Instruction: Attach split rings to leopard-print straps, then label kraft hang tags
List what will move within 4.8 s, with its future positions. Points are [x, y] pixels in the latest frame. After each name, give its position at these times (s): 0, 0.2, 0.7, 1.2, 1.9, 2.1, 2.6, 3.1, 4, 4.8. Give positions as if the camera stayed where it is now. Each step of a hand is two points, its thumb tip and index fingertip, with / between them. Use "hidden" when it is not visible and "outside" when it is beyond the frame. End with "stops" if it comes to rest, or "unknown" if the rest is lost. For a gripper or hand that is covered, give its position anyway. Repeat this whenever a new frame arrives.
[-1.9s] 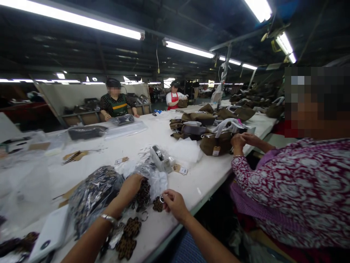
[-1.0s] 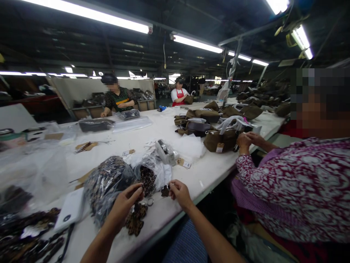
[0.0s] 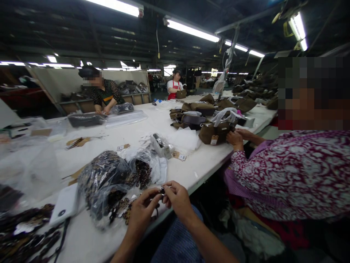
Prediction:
leopard-print flower charm: [162, 193] [163, 194] [162, 200] [156, 199] hidden hidden hidden hidden hidden hidden
leopard-print flower charm: [133, 204] [133, 204] [133, 204] [133, 204] [133, 204] [138, 204] [147, 201] [155, 202] [158, 198] [158, 197]
metal split ring: [163, 191] [163, 193] [163, 199] hidden hidden hidden hidden hidden hidden hidden
metal split ring: hidden hidden hidden hidden hidden hidden hidden hidden [146, 200] [148, 193]
left hand: [161, 196]/[160, 192] [161, 197]/[161, 193] [160, 203]/[158, 200] [152, 218]/[150, 207] [75, 218]/[74, 208] [136, 205]/[141, 201] [144, 194]/[149, 191] [147, 193]/[150, 192] [144, 196]/[147, 198] [147, 197]/[148, 197]
right hand: [164, 186]/[162, 189] [164, 187]/[163, 190] [164, 194]/[162, 197] [155, 220]/[149, 214] [156, 204]/[150, 201] [149, 198]/[144, 197] [148, 201]/[148, 200] [160, 194]/[155, 194] [163, 196]/[157, 192] [162, 198]/[158, 192]

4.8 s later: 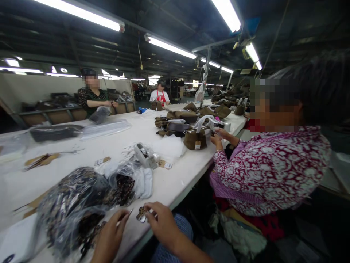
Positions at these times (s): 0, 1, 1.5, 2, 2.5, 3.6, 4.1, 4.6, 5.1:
leopard-print flower charm: [142, 214] [150, 211] [146, 211] [147, 214] [151, 223] [153, 228] [151, 234] [148, 234] [143, 237]
metal split ring: [131, 211] [151, 210] [167, 213] [151, 234] [156, 232] [155, 221] [152, 227] [148, 230] [147, 231]
left hand: [130, 216]/[131, 217] [150, 211]/[152, 209] [145, 212]/[147, 202] [154, 212]/[153, 218] [148, 214]/[151, 212] [147, 226]/[149, 228] [147, 228]/[149, 232] [146, 228]/[145, 232] [129, 203]/[132, 199]
right hand: [147, 215]/[142, 208] [152, 208]/[151, 207] [168, 205]/[167, 213] [153, 227]/[152, 233] [158, 229]/[156, 236] [156, 213]/[155, 220] [151, 219]/[153, 228] [149, 223]/[149, 232] [149, 225]/[148, 211]

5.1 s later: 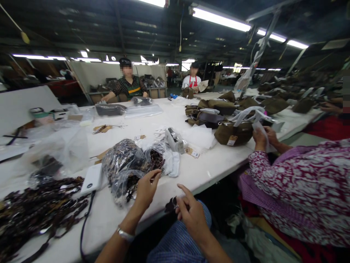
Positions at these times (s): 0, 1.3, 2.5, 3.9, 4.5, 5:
metal split ring: [175, 202] [175, 191] hidden hidden hidden hidden
left hand: [161, 175]/[163, 173] [170, 192]/[171, 193] unknown
right hand: [177, 198]/[176, 186] [175, 184]/[175, 188] [170, 200]/[166, 190] [173, 190]/[171, 193] [173, 192]/[170, 197] [173, 195]/[170, 196]

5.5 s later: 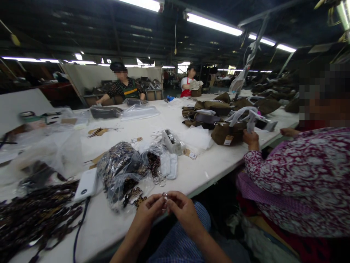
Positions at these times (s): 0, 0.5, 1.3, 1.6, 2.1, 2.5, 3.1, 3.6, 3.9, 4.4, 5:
leopard-print flower charm: [140, 202] [140, 202] [162, 201] [166, 196] [162, 199] [167, 207] [165, 214] [170, 207] [174, 202] [175, 195] [169, 205]
metal split ring: [165, 196] [174, 197] [163, 203] [165, 200] [169, 197] [169, 198] [169, 208] [170, 205] [173, 200] [174, 193] [171, 201]
left hand: [166, 199]/[167, 198] [145, 192]/[144, 190] [161, 196]/[163, 197] [164, 205]/[165, 202] [157, 197]/[158, 197] [165, 205]/[167, 203] [164, 208]/[165, 209] [167, 197]/[169, 195] [153, 174]/[158, 173] [152, 173]/[153, 172] [167, 202]/[168, 201]
right hand: [168, 200]/[165, 197] [176, 191]/[173, 198] [164, 201]/[162, 202] [169, 196]/[167, 196] [171, 195]/[170, 196] [171, 195]/[169, 196] [170, 204]/[164, 203] [172, 202]/[166, 197] [176, 199]/[171, 194] [176, 190]/[172, 187] [173, 196]/[170, 197]

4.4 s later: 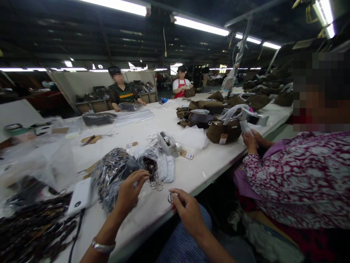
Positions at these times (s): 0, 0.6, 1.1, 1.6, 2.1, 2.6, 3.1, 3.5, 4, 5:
leopard-print flower charm: [172, 199] [166, 210] [173, 199] hidden hidden hidden hidden hidden hidden hidden
leopard-print flower charm: hidden hidden hidden hidden hidden hidden hidden [152, 201] [159, 189] [158, 200]
metal split ring: [171, 197] [168, 206] [161, 208] hidden hidden hidden hidden hidden hidden hidden
metal split ring: hidden hidden hidden hidden hidden [160, 187] [163, 190] [155, 205] [159, 197] [158, 198]
left hand: [147, 178]/[149, 177] [164, 207]/[165, 206] [162, 209]/[163, 203] unknown
right hand: [173, 194]/[169, 191] [169, 200]/[167, 202] [166, 210]/[158, 205] [167, 211]/[164, 196] [167, 198]/[162, 195] [163, 189]/[160, 186] [165, 188]/[163, 188] [155, 203]/[152, 205] [162, 193]/[159, 194] [162, 195]/[160, 197]

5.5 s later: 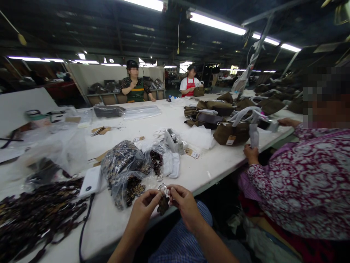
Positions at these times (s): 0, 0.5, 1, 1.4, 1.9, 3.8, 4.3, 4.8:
leopard-print flower charm: [163, 205] [166, 198] [169, 199] [168, 199] [169, 202] [172, 202] [169, 206] [173, 208]
metal split ring: [167, 192] [167, 197] [171, 191] [170, 193] [172, 194] [173, 198] [172, 202] [177, 202]
bunch of leopard-print straps: [156, 161] [156, 161] [156, 161] [156, 161] [156, 161] [156, 168] [154, 170] [158, 181]
left hand: [163, 194]/[163, 197] [165, 201]/[166, 203] [165, 200]/[167, 201] [167, 201]/[168, 200] [167, 201]/[169, 201] [163, 151]/[161, 147] [154, 185]/[158, 174] [159, 180]/[161, 180]
right hand: [170, 189]/[166, 188] [170, 193]/[166, 191] [173, 192]/[172, 191] [171, 191]/[168, 189] [174, 189]/[170, 189] [175, 193]/[171, 194] [173, 199]/[170, 197] [178, 200]/[174, 198]

